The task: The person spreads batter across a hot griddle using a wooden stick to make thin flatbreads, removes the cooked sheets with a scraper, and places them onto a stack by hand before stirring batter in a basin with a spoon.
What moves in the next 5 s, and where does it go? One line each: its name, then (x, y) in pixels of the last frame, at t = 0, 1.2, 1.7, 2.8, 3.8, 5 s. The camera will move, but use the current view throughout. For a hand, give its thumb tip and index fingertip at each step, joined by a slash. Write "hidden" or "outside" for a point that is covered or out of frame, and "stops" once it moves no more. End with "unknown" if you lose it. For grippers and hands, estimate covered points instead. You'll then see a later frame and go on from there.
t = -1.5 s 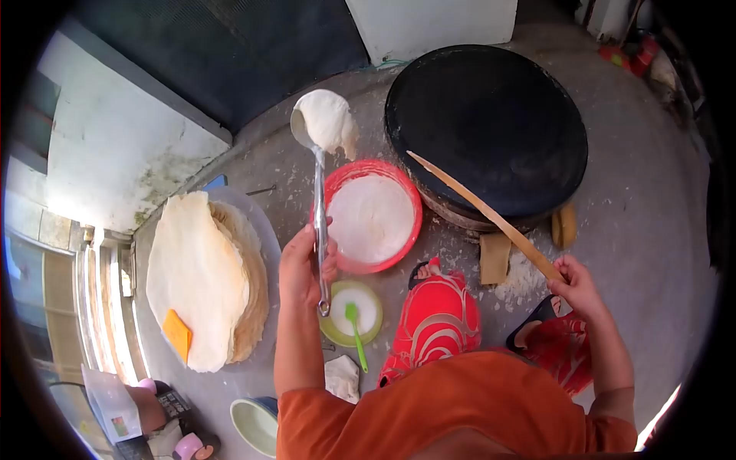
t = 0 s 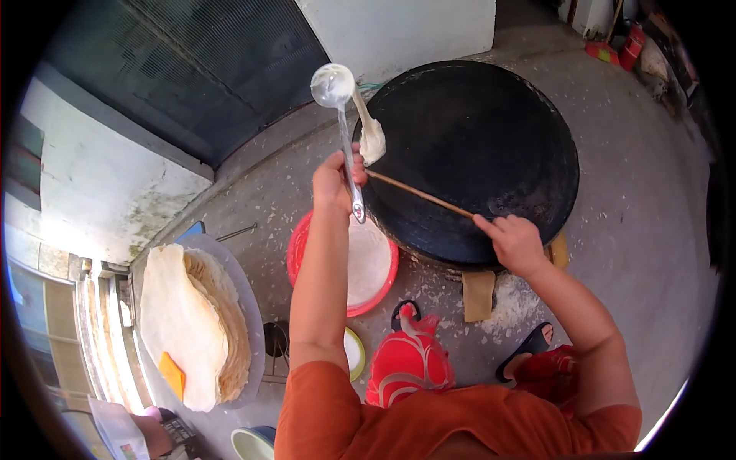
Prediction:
metal ladle: (344, 129) (343, 293) (351, 292) (359, 292) (359, 291) (338, 293)
long wooden spreading stick: (443, 204) (436, 160) (430, 136) (443, 144) (481, 121) (531, 123)
left hand: (343, 154)/(355, 146) (338, 314)/(347, 303) (349, 318)/(356, 307) (357, 312)/(364, 302) (359, 309)/(365, 301) (335, 312)/(344, 302)
right hand: (500, 235)/(483, 214) (466, 188)/(453, 167) (456, 168)/(449, 149) (467, 180)/(463, 161) (495, 164)/(499, 139) (549, 146)/(540, 139)

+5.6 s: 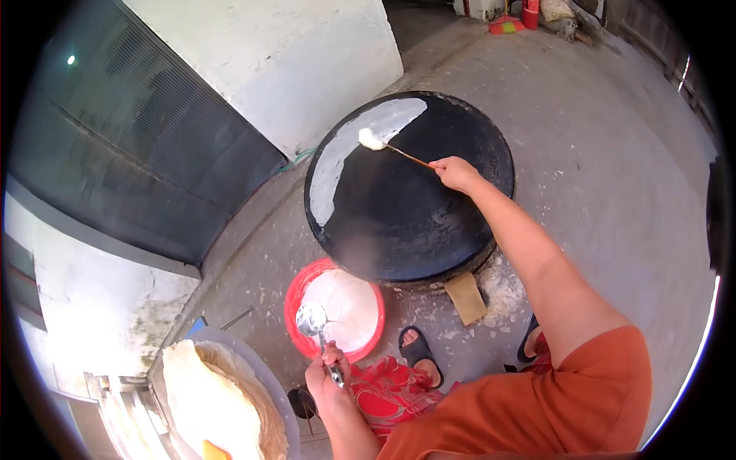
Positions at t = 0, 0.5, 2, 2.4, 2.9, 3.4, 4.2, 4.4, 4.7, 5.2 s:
long wooden spreading stick: (416, 160) (443, 147) (404, 227) (421, 280) (341, 268) (368, 297) (390, 305) (398, 289) (398, 307) (463, 262)
right hand: (439, 170)/(435, 165) (463, 170)/(458, 162) (433, 237)/(428, 232) (460, 313)/(456, 297) (358, 299)/(350, 272) (377, 328)/(376, 297) (400, 342)/(402, 310) (413, 326)/(412, 295) (418, 332)/(407, 307) (482, 299)/(476, 273)

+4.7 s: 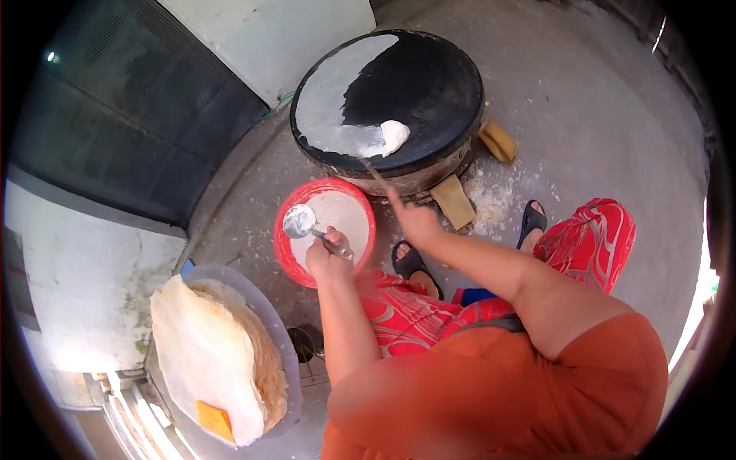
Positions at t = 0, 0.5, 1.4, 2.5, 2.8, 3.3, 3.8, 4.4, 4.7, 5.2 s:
metal ladle: (315, 232) (322, 228) (331, 216) (333, 193) (335, 188) (335, 178) (337, 174) (334, 195) (330, 203) (327, 207)
long wooden spreading stick: (388, 190) (444, 145) (483, 103) (481, 64) (459, 59) (464, 44) (443, 45) (418, 62) (427, 63) (413, 66)
left hand: (320, 238)/(323, 226) (323, 231)/(328, 220) (332, 221)/(335, 211) (334, 202)/(336, 196) (332, 197)/(338, 190) (338, 187)/(342, 183) (340, 186)/(347, 180) (331, 212)/(344, 200) (330, 218)/(342, 207) (327, 224)/(338, 211)
right hand: (411, 217)/(397, 186) (469, 181)/(458, 154) (507, 129)/(497, 112) (507, 74)/(493, 65) (488, 59)/(471, 51) (489, 51)/(472, 44) (457, 46)/(447, 41) (436, 65)/(430, 65) (446, 74)/(441, 73) (439, 73)/(430, 71)

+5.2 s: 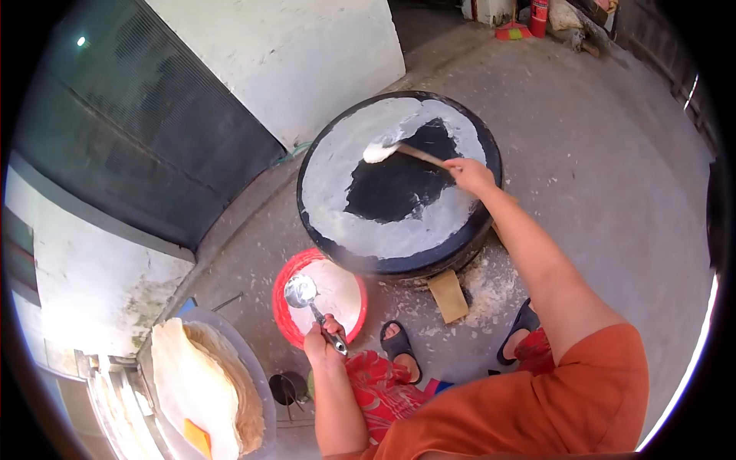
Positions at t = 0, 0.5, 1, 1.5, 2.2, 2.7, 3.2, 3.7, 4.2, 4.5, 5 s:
long wooden spreading stick: (428, 158) (402, 183) (410, 207) (396, 223) (417, 206) (451, 167) (476, 160) (481, 158) (486, 174) (483, 177) (436, 217)
left hand: (313, 324)/(323, 316) (314, 323)/(325, 316) (314, 323)/(324, 316) (317, 323)/(327, 314) (315, 320)/(327, 312) (318, 319)/(330, 311) (318, 318)/(330, 311) (319, 315)/(333, 309) (327, 316)/(335, 311) stops
right hand: (455, 170)/(447, 164) (420, 191)/(415, 187) (429, 209)/(421, 206) (426, 242)/(418, 231) (447, 217)/(441, 210) (471, 195)/(461, 181) (492, 186)/(493, 173) (493, 165)/(485, 164) (498, 184)/(492, 178) (490, 195)/(485, 191) (457, 224)/(451, 220)

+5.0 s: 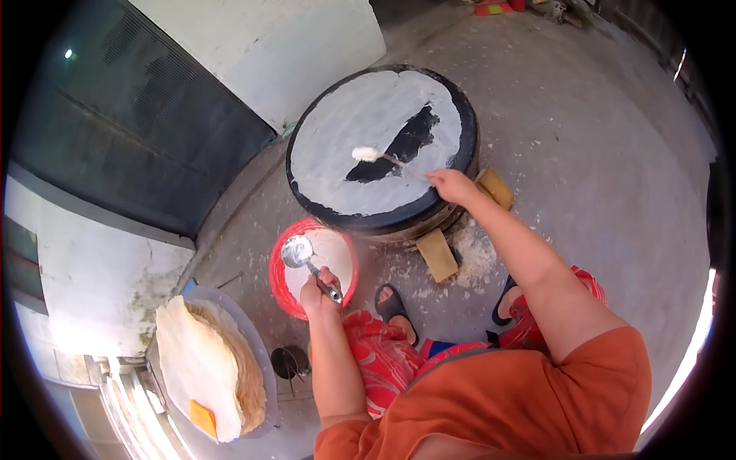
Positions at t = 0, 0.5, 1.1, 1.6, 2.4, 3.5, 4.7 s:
metal ladle: (311, 266) (305, 274) (315, 268) (323, 263) (330, 256) (322, 275) (325, 279)
long wooden spreading stick: (414, 172) (400, 198) (435, 162) (454, 154) (478, 143) (422, 198) (451, 209)
right hand: (434, 177)/(428, 175) (433, 215)/(417, 202) (463, 190)/(453, 175) (474, 180)/(467, 163) (494, 153)/(486, 148) (450, 207)/(443, 200) (475, 239)/(464, 220)

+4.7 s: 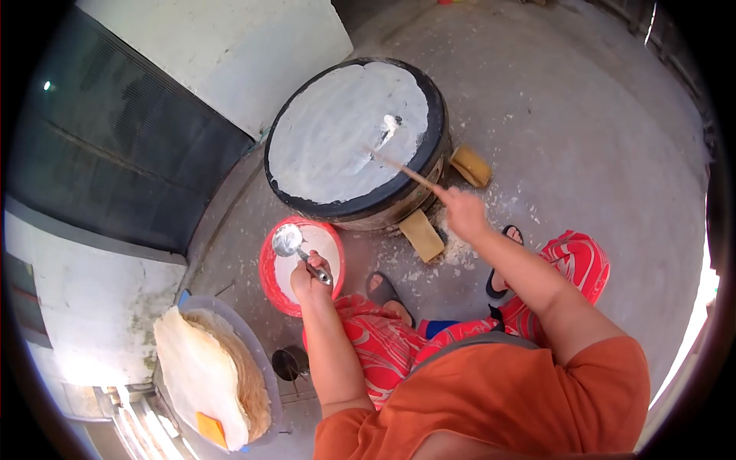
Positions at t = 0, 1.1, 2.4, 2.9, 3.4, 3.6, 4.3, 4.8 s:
metal ladle: (301, 253) (303, 242) (275, 255) (303, 301) (304, 290) stops
long wooden spreading stick: (423, 182) (453, 163) (393, 271) (447, 171) (436, 150) (432, 141) (442, 144) (448, 144)
left hand: (297, 261)/(308, 252) (307, 265)/(319, 250) (272, 271)/(284, 249) (295, 307)/(304, 303) (272, 248)/(275, 239) (307, 210)/(310, 201) (342, 195)/(348, 191) (349, 195)/(357, 191)
right hand: (452, 208)/(438, 191) (474, 179)/(469, 173) (423, 263)/(417, 256) (467, 205)/(465, 172) (451, 172)/(447, 150) (445, 154)/(441, 143) (454, 156)/(446, 150) (464, 170)/(458, 160)

